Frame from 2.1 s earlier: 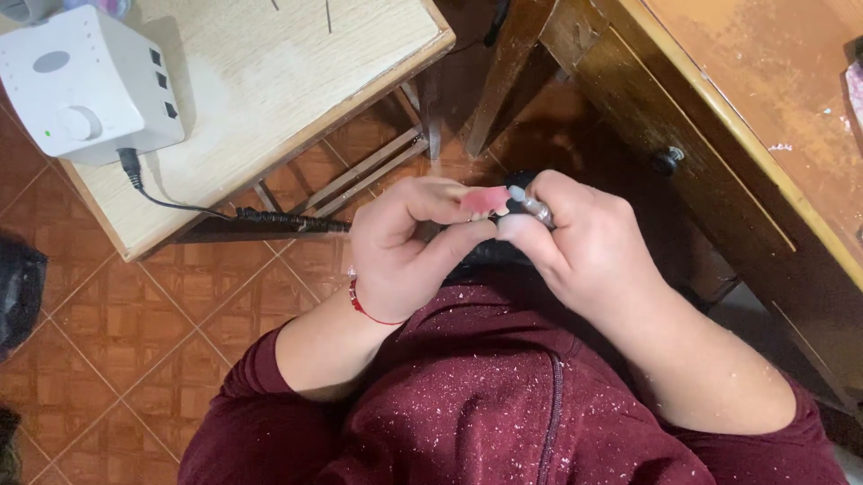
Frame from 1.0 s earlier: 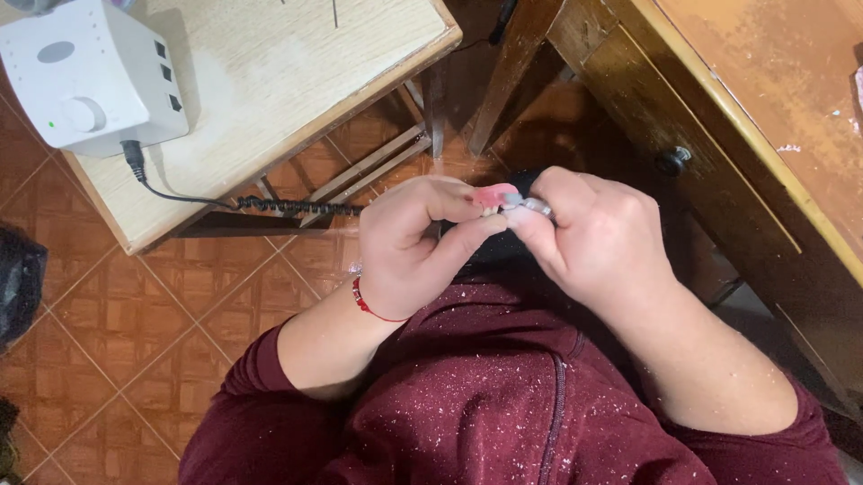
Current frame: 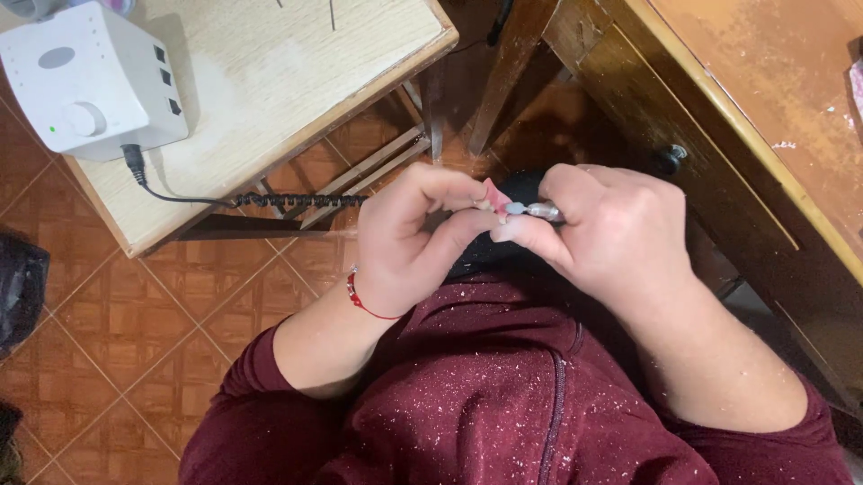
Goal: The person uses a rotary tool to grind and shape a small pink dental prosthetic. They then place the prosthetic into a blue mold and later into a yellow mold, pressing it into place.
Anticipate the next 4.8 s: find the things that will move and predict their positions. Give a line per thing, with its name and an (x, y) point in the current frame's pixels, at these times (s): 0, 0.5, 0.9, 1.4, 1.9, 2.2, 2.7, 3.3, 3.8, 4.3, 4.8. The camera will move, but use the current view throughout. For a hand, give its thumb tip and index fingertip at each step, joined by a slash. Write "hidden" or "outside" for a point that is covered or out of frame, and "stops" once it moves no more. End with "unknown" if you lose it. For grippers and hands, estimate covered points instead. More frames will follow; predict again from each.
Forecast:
pink dental prosthetic: (495, 199) (500, 213) (497, 220) (496, 221) (496, 216) (504, 215) (499, 215) (499, 211) (500, 211) (504, 217) (509, 211)
rotary tool handpiece with coiled cord: (547, 212) (542, 220) (532, 229) (530, 222) (531, 227) (538, 219) (532, 230) (539, 219) (542, 212) (545, 219) (555, 212)
left hand: (485, 213)/(474, 195) (487, 216)/(497, 195) (485, 207)/(494, 197) (486, 210)/(497, 198) (486, 204)/(498, 192) (493, 206)/(506, 196) (487, 199)/(503, 190) (485, 200)/(502, 185) (489, 206)/(505, 189) (489, 211)/(506, 188) (494, 225)/(508, 196)
right hand: (488, 229)/(561, 209) (494, 240)/(576, 220) (489, 241)/(566, 222) (487, 244)/(568, 216) (480, 243)/(570, 220) (491, 230)/(576, 209) (486, 227)/(557, 204) (482, 240)/(557, 211) (482, 231)/(571, 212) (491, 245)/(564, 214) (507, 230)/(565, 209)

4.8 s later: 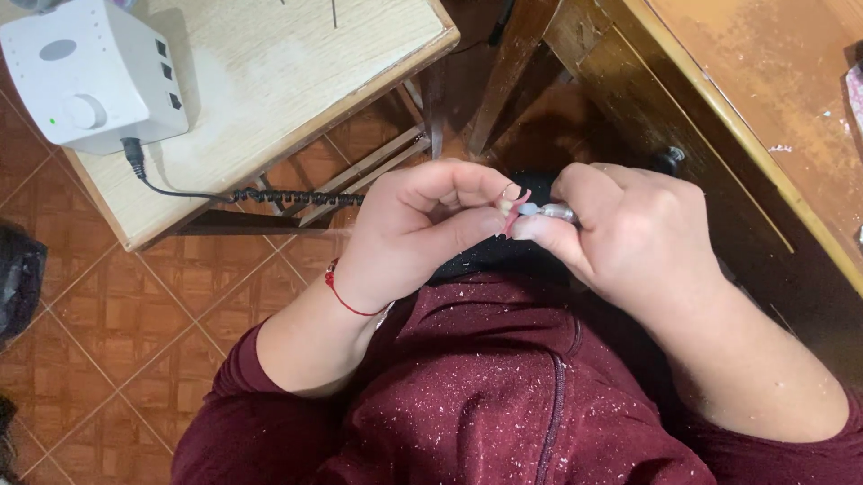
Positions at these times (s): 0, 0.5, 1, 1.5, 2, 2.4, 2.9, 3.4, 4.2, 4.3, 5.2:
pink dental prosthetic: (514, 210) (511, 198) (508, 193) (508, 192) (503, 199) (530, 205) (514, 219) (537, 250) (537, 251) (535, 248) (529, 229)
rotary tool handpiece with coiled cord: (560, 212) (550, 214) (550, 207) (550, 204) (594, 209) (625, 218) (575, 230) (565, 249) (570, 239) (569, 242) (567, 233)
left hand: (498, 224)/(513, 195) (498, 217)/(503, 191) (496, 211)/(502, 187) (495, 208)/(499, 184) (505, 206)/(513, 182) (533, 221)/(531, 188) (496, 200)/(507, 205) (520, 231)/(535, 238) (527, 236)/(538, 239) (528, 234)/(536, 238) (515, 218)/(528, 216)
right hand: (511, 229)/(570, 210) (510, 216)/(569, 217) (509, 208)/(569, 209) (506, 207)/(569, 206) (529, 204)/(532, 178) (558, 214)/(563, 211) (535, 246)/(552, 240) (514, 288)/(568, 240) (521, 299)/(569, 230) (514, 295)/(570, 231) (519, 274)/(566, 226)

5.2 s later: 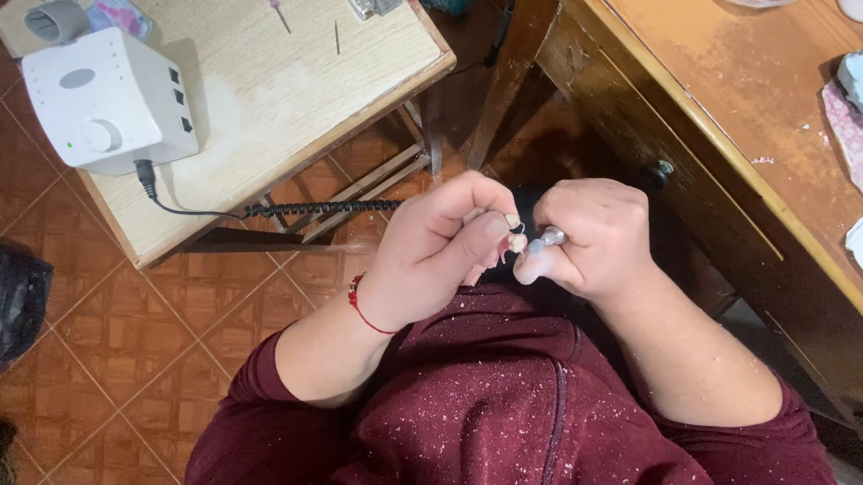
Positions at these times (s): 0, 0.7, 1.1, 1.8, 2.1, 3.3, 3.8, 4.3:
pink dental prosthetic: (515, 234) (514, 230) (514, 239) (494, 231) (494, 230) (504, 254) (519, 260) (519, 262)
left hand: (502, 224)/(513, 222) (498, 218)/(508, 218) (499, 223)/(509, 227) (486, 225)/(486, 216) (485, 222)/(484, 213) (490, 242)/(504, 239) (509, 251)/(509, 236) (510, 252)/(515, 235)
right hand: (508, 277)/(551, 232) (507, 264)/(549, 232) (507, 275)/(549, 234) (484, 259)/(558, 229) (483, 258)/(557, 230) (505, 271)/(551, 229) (509, 285)/(555, 234) (509, 295)/(555, 237)

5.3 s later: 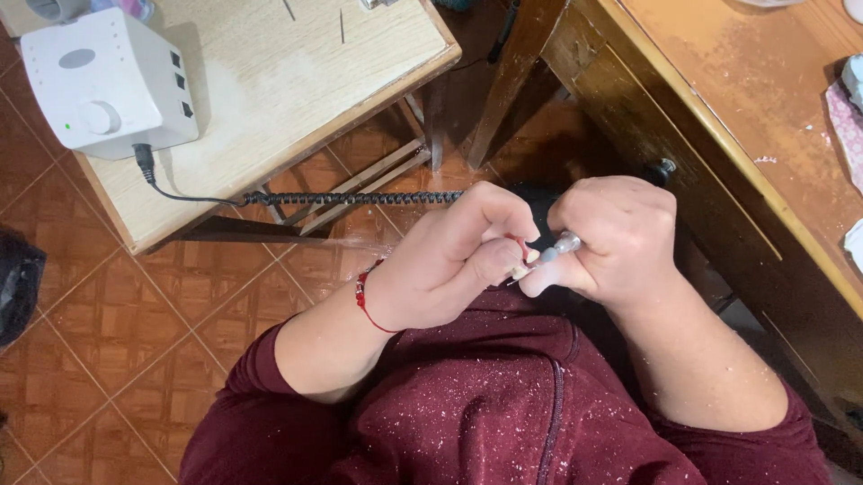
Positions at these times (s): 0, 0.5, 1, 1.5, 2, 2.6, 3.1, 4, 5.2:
pink dental prosthetic: (525, 259) (522, 269) (526, 265) (508, 223) (507, 246) (516, 258) (490, 243) hidden outside
rotary tool handpiece with coiled cord: (568, 244) (565, 249) (566, 249) (575, 219) (558, 235) (565, 242) (572, 194) (250, 47) (327, 63)
blue dental mold: (855, 78) (855, 78) (855, 78) (855, 78) (855, 78) (855, 78) (855, 78) (855, 78) outside
left hand: (516, 250)/(521, 233) (516, 257)/(522, 240) (518, 262)/(524, 236) (505, 234)/(516, 217) (497, 241)/(513, 233) (509, 255)/(531, 254) (486, 238)/(502, 235) (202, 158)/(204, 147) outside
right hand: (510, 288)/(566, 233) (508, 304)/(568, 238) (508, 300)/(572, 238) (520, 232)/(558, 221) (517, 270)/(557, 228) (512, 276)/(570, 226) (533, 204)/(576, 206) (245, 72)/(233, 58) outside

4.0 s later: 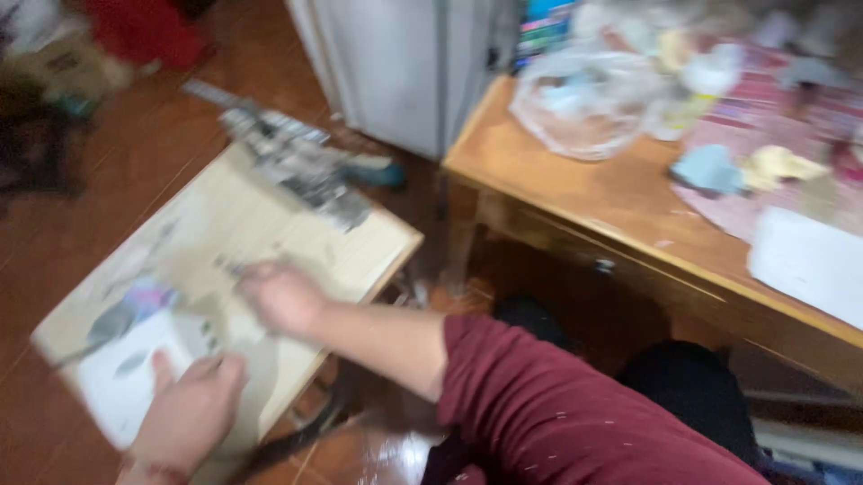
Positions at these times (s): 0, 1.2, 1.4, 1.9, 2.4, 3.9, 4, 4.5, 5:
rotary tool handpiece with coiled cord: (251, 278) (343, 283) stops
blue dental mold: (708, 170) (715, 173) (702, 178) (763, 221) (777, 244) (843, 283) (862, 291) outside outside
left hand: (234, 384)/(233, 373) (740, 185)/(732, 116) (723, 195)/(707, 152) (820, 248)/(791, 185) (837, 267)/(828, 204) outside outside outside outside
right hand: (256, 301)/(244, 295) outside outside outside outside (853, 297)/outside outside outside outside

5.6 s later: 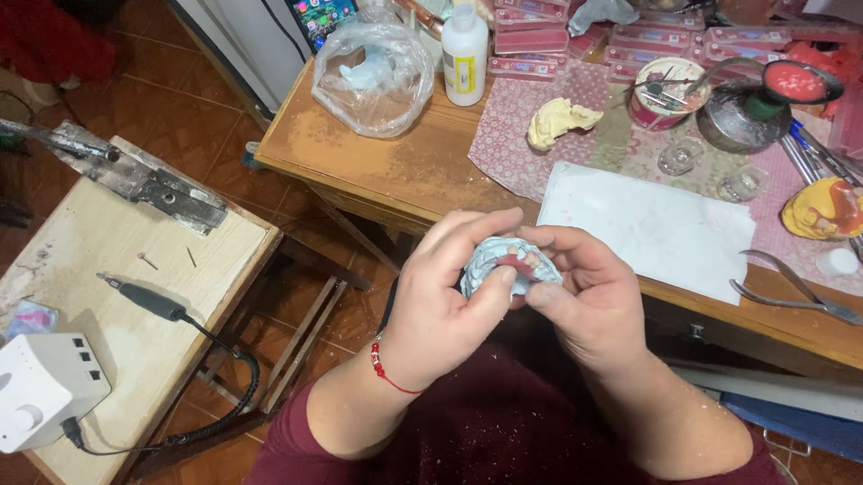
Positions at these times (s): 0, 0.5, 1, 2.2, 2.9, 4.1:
pink dental prosthetic: (516, 264) (521, 270) (534, 271) (521, 264) (528, 275) (521, 302)
blue dental mold: (510, 268) (510, 285) (519, 295) (508, 287) (521, 272) (535, 284)
left hand: (508, 272)/(512, 217) (507, 285)/(507, 218) (506, 358)/(525, 217) (458, 306)/(506, 242) (524, 290)/(510, 248) (503, 286)/(509, 257)
right hand: (533, 290)/(528, 238) (544, 302)/(521, 243) (581, 297)/(520, 251) (570, 291)/(504, 282) (550, 285)/(549, 228) (612, 282)/(560, 217)

